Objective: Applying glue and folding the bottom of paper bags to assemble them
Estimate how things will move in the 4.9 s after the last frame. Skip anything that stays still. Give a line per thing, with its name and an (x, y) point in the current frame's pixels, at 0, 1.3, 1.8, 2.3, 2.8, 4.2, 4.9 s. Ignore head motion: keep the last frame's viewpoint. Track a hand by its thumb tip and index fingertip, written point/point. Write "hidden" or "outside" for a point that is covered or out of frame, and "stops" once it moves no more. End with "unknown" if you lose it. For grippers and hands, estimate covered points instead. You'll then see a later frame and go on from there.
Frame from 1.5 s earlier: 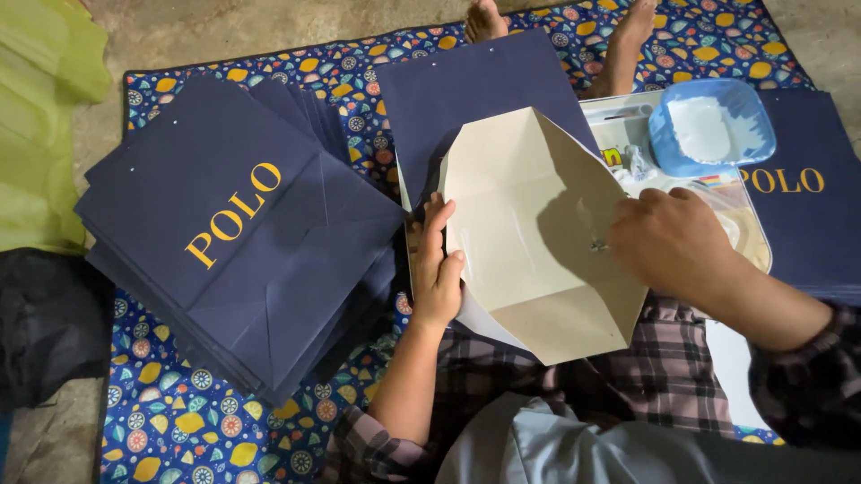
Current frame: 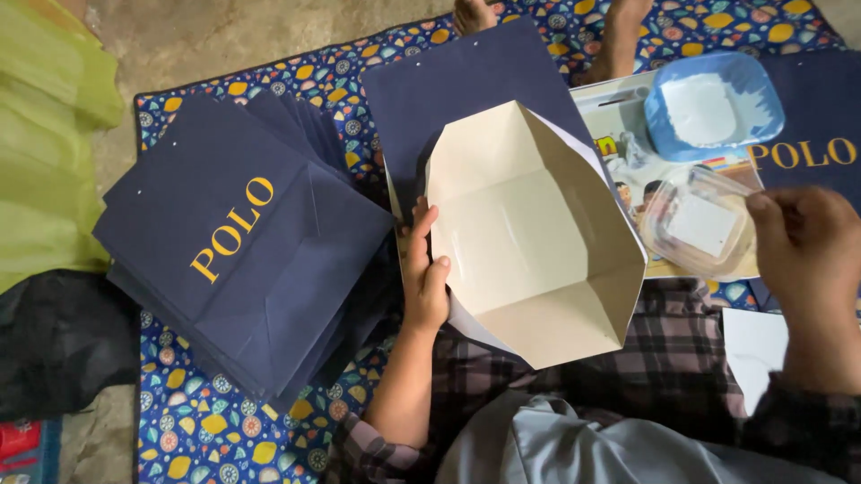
right hand: (755, 197)/(754, 207) (491, 274)/(480, 255) (497, 278)/(478, 255) (499, 280)/(480, 258) stops

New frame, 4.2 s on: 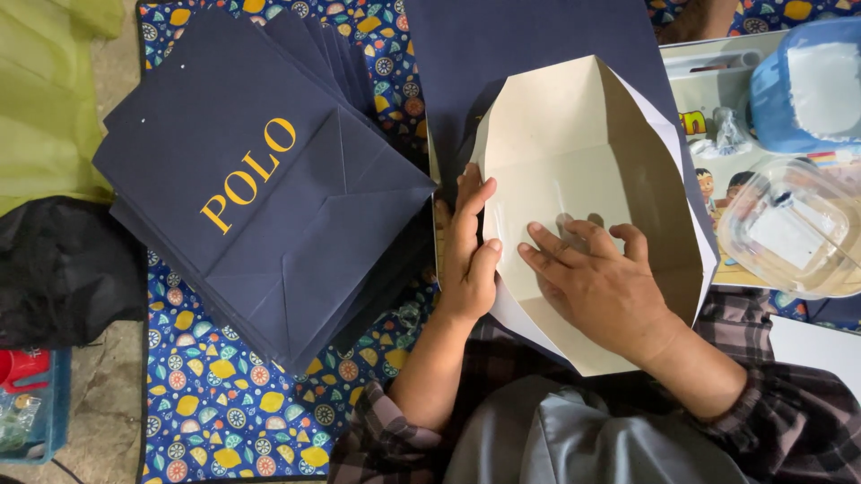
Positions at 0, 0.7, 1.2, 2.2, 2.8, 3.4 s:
left hand: (496, 242)/(493, 180) (497, 242)/(495, 180) (507, 237)/(503, 177) (511, 239)/(508, 179) (539, 231)/(519, 176) (528, 233)/(515, 182)
right hand: (549, 279)/(526, 244) (545, 275)/(526, 246) (542, 274)/(527, 247) (593, 265)/(597, 218) (604, 260)/(595, 218) (853, 224)/(847, 205)

